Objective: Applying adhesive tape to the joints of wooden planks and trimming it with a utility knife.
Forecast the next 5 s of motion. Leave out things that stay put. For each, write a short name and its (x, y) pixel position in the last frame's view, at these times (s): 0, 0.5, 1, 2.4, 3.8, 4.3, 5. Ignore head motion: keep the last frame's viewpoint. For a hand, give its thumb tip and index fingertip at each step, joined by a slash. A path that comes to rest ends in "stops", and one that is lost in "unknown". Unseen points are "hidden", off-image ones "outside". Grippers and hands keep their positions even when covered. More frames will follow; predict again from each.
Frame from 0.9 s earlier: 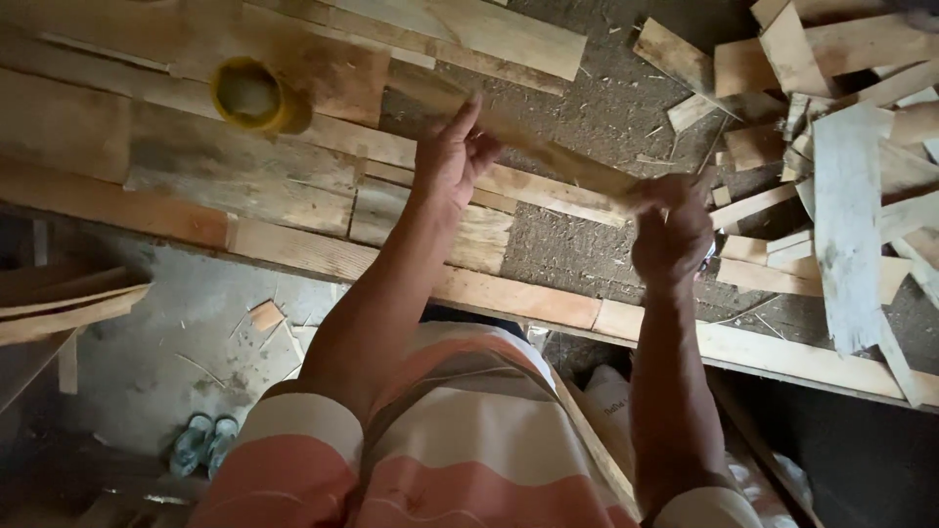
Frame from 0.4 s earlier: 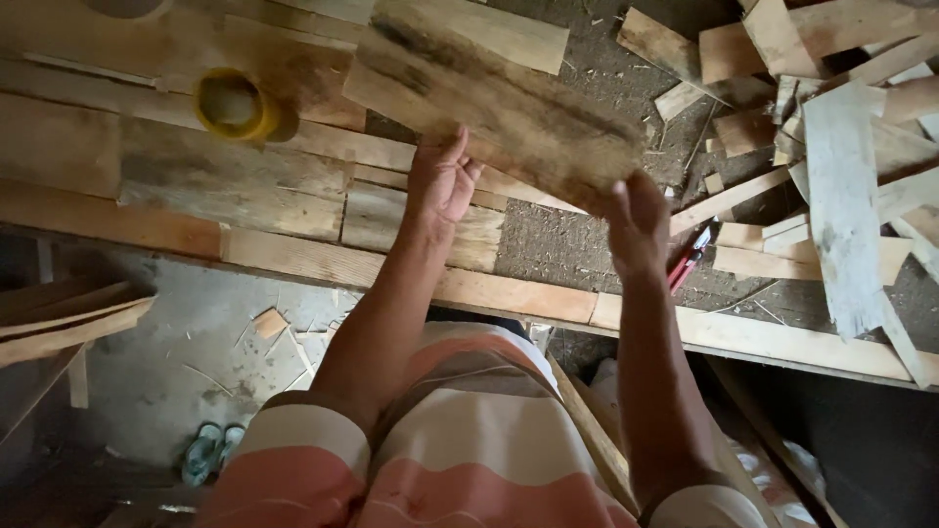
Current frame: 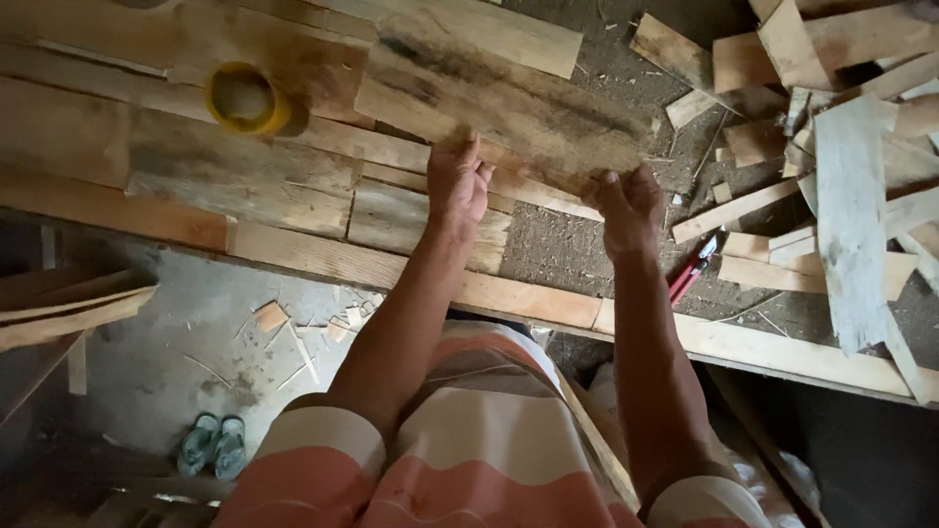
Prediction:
wide stained wooden plank: (506, 114) (490, 113) (497, 125) (575, 107) (505, 128) (495, 123) (491, 124)
left hand: (474, 131)/(470, 128) (466, 118)/(461, 124) (456, 125)/(447, 127) (528, 142)/(489, 113) (395, 163)/(384, 146) (392, 161)/(376, 127) (392, 160)/(380, 130)
right hand: (608, 172)/(606, 170) (591, 189)/(588, 180) (612, 179)/(602, 174) (609, 216)/(601, 220) (610, 141)/(616, 147) (598, 140)/(604, 148) (598, 137)/(610, 155)

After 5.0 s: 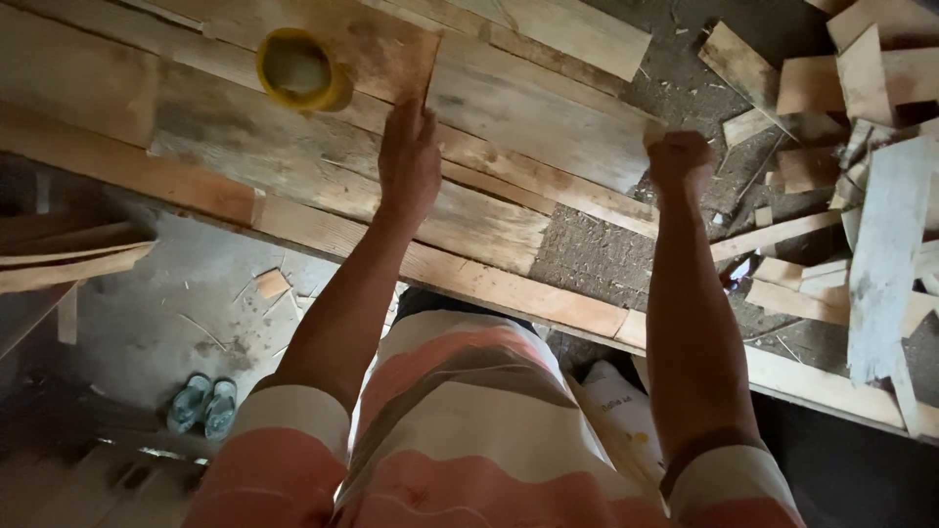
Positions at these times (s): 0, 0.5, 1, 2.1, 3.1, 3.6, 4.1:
red utility knife: (737, 274) (737, 274) (737, 274) (737, 274) (735, 286) (729, 311) (580, 162)
left hand: (434, 139)/(426, 107) (438, 144)/(427, 107) (447, 142)/(433, 99) (516, 144)/(499, 88) (512, 141)/(501, 83) (507, 141)/(499, 82) (504, 147)/(502, 83)
right hand: (644, 139)/(654, 159) (649, 143)/(658, 143) (657, 141)/(656, 144) (659, 145)/(659, 149) (715, 283)/(736, 282) (746, 287)/(729, 291) (575, 181)/(585, 151)

